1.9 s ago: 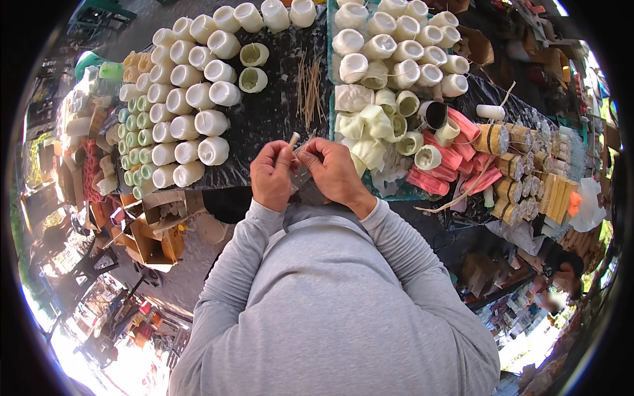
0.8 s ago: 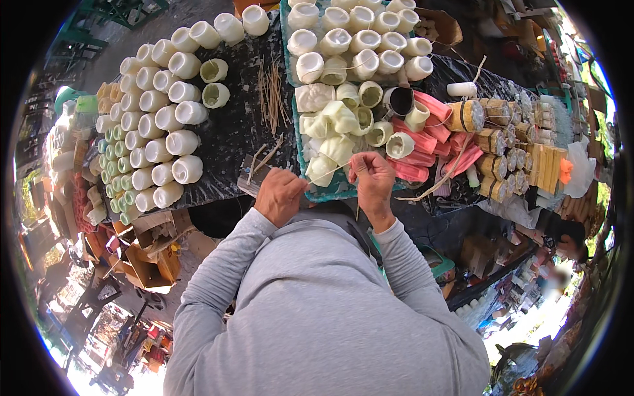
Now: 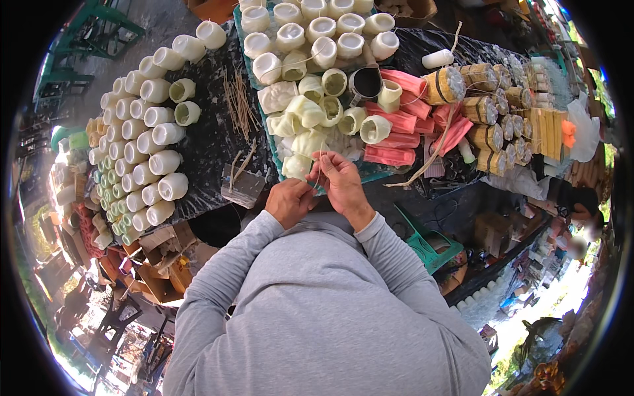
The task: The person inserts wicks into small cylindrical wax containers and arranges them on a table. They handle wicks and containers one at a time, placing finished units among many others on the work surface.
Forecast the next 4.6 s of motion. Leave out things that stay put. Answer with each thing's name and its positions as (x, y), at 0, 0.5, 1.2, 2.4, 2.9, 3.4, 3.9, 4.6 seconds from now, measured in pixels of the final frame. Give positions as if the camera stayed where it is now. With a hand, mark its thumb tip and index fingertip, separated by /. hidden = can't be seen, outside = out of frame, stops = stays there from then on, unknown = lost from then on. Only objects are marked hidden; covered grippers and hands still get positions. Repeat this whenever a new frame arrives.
pale square-based candle mold: (296, 166) (298, 170) (301, 177) (220, 211) stops
single white wick: (319, 168) (367, 146) hidden (223, 211) (219, 215) hidden hidden hidden
left hand: (314, 194)/(308, 192) (326, 158)/(304, 142) (326, 209)/(307, 156) (227, 216)/(211, 201) (220, 216)/(205, 204) (219, 216)/(209, 200) (222, 216)/(210, 200) (225, 211)/(208, 198)
right hand: (326, 155)/(315, 156) (362, 151)/(352, 151) (316, 189)/(315, 167) (244, 215)/(227, 205) (235, 219)/(232, 216) (233, 220)/(236, 220) (233, 220)/(236, 219) (233, 214)/(227, 210)

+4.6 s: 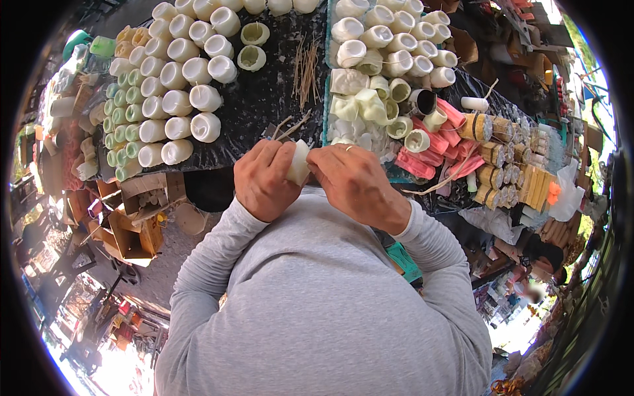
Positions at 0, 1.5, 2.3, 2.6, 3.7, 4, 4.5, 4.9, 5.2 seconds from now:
pale square-based candle mold: (298, 162) (303, 165) (285, 138) (283, 138) (282, 149) (284, 152) (295, 152) (287, 151) (278, 148)
single white wick: hidden hidden (285, 84) (284, 94) (262, 124) (240, 151) hidden hidden hidden
left hand: (299, 165)/(295, 146) (307, 168)/(299, 148) (257, 116)/(295, 116) (273, 125)/(293, 117) (273, 141)/(283, 126) (279, 142)/(282, 125) (289, 144)/(296, 128) (285, 146)/(279, 133) (266, 139)/(261, 130)
right hand: (318, 170)/(318, 164) (316, 166)/(317, 161) (302, 153)/(309, 128) (299, 147)/(298, 136) (296, 159)/(296, 149) (301, 157)/(299, 145) (310, 153)/(309, 135) (311, 154)/(309, 141) (300, 159)/(293, 145)

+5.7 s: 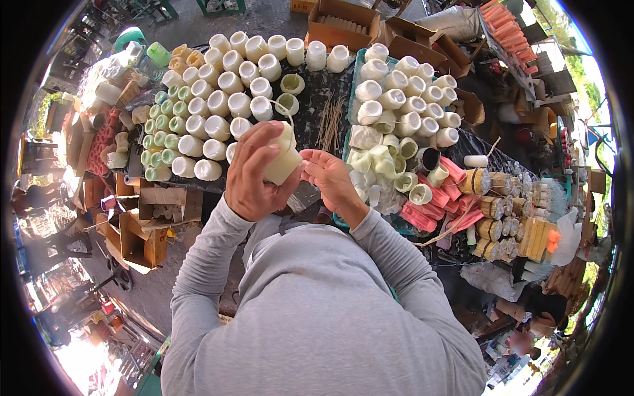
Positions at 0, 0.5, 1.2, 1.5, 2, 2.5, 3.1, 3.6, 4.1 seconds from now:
pale square-based candle mold: (281, 154) (262, 154) (249, 147) (251, 143) (259, 136) (264, 132) (279, 145) (289, 133) (286, 138)
single white wick: (284, 110) (267, 120) (242, 136) (247, 141) (267, 130) (301, 150) (290, 154) (313, 145) (300, 152)
left hand: (296, 162)/(276, 138) (236, 146)/(266, 134) (272, 166)/(250, 133) (272, 160)/(252, 128) (265, 146)/(266, 126) (263, 141)/(277, 132) (274, 154)/(279, 149) (282, 141)/(287, 141) (278, 145)/(282, 146)
right hand: (301, 160)/(297, 155) (288, 171)/(290, 158) (290, 155)/(281, 138) (308, 150)/(292, 135) (315, 161)/(300, 147) (311, 162)/(312, 144) (282, 166)/(288, 145) (296, 162)/(300, 137) (284, 162)/(294, 144)

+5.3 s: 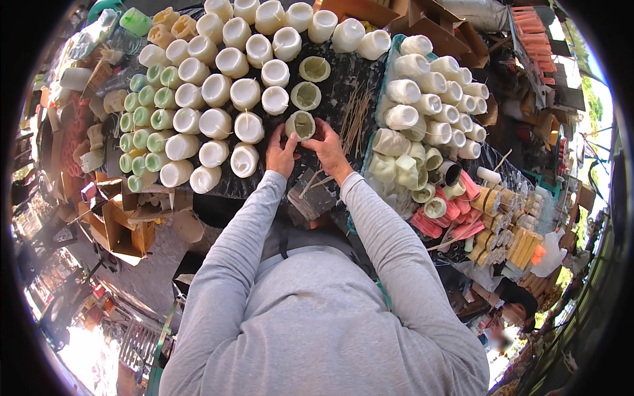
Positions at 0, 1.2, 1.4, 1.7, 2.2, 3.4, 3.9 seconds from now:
pale square-based candle mold: (407, 171) (407, 171) (407, 171) (407, 171) (369, 186) (286, 208) (313, 211)
bundle of waxed wicks: (321, 182) (321, 182) (321, 182) (321, 182) (321, 182) (322, 180) (330, 200)
left hand: (295, 134)/(284, 125) (300, 140)/(283, 122) (298, 138)/(282, 120) (292, 165)/(275, 144) (370, 209)/(364, 175) (293, 218)/(285, 196) (321, 203)/(322, 192)
right hand: (303, 140)/(312, 118) (311, 122)/(308, 116) (318, 135)/(318, 128) (366, 194)/(372, 190) (386, 192)/(375, 196) (326, 184)/(324, 179) (332, 193)/(329, 189)

